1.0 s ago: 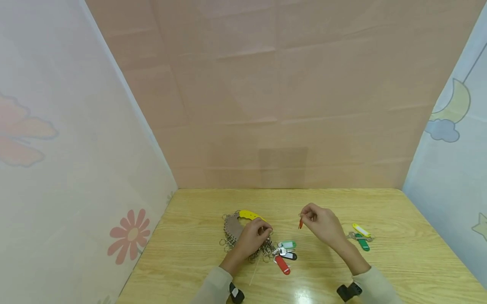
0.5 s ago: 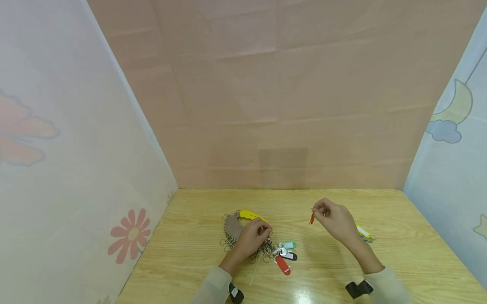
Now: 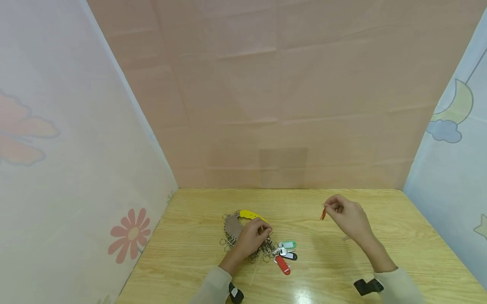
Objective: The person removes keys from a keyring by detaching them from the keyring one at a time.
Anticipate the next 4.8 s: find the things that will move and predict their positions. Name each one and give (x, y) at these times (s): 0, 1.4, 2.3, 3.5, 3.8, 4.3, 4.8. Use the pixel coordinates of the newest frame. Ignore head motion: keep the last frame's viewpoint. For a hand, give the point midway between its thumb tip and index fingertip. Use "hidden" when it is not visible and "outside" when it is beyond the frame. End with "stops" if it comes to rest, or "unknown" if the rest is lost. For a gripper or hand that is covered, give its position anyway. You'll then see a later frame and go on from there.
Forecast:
key with red tag: (323, 214) (357, 217) (357, 230) (346, 230) stops
left hand: (276, 233) (276, 234) (275, 233) (273, 234) (272, 236) (275, 239) (278, 243)
right hand: (331, 208) (367, 212) (368, 226) (338, 232) (322, 236) (303, 240) (287, 244)

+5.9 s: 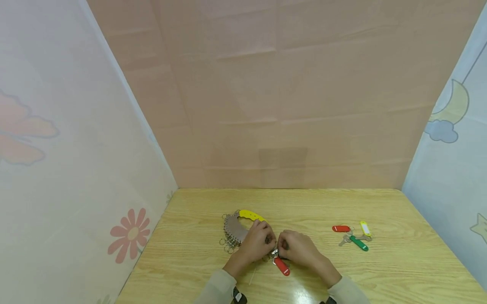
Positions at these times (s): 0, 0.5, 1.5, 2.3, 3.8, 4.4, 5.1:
left hand: (278, 244) (282, 241) (283, 240) (281, 238) (279, 236) stops
right hand: (285, 252) (286, 242) (286, 239) (283, 241) (279, 240) stops

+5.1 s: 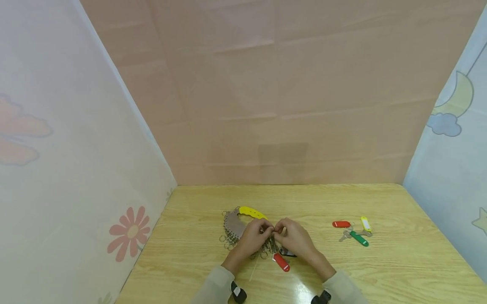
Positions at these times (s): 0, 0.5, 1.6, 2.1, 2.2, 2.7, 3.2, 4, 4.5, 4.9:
right hand: (279, 237) (280, 238) (279, 236) (280, 236) (279, 236) (280, 235) (279, 236) (280, 234) (284, 229) (290, 224)

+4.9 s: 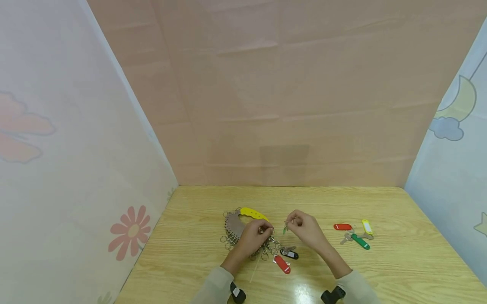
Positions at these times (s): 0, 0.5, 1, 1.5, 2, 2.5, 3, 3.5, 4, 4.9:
key with green white-labelled tag: (285, 229) (296, 224) (310, 221) (325, 220) (340, 218) (349, 222) (350, 228) (349, 232) (344, 238) (344, 238)
right hand: (291, 226) (303, 221) (318, 218) (332, 217) (348, 215) (358, 218) (360, 223) (362, 227) (360, 226) (321, 230)

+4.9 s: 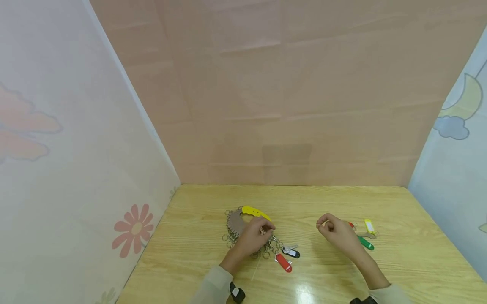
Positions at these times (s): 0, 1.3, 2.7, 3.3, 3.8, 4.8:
key with black tag: (291, 252) (284, 249) (282, 244) stops
left hand: (278, 233) (283, 250) (283, 238) stops
right hand: (323, 229) (288, 255) (288, 241) (285, 238) stops

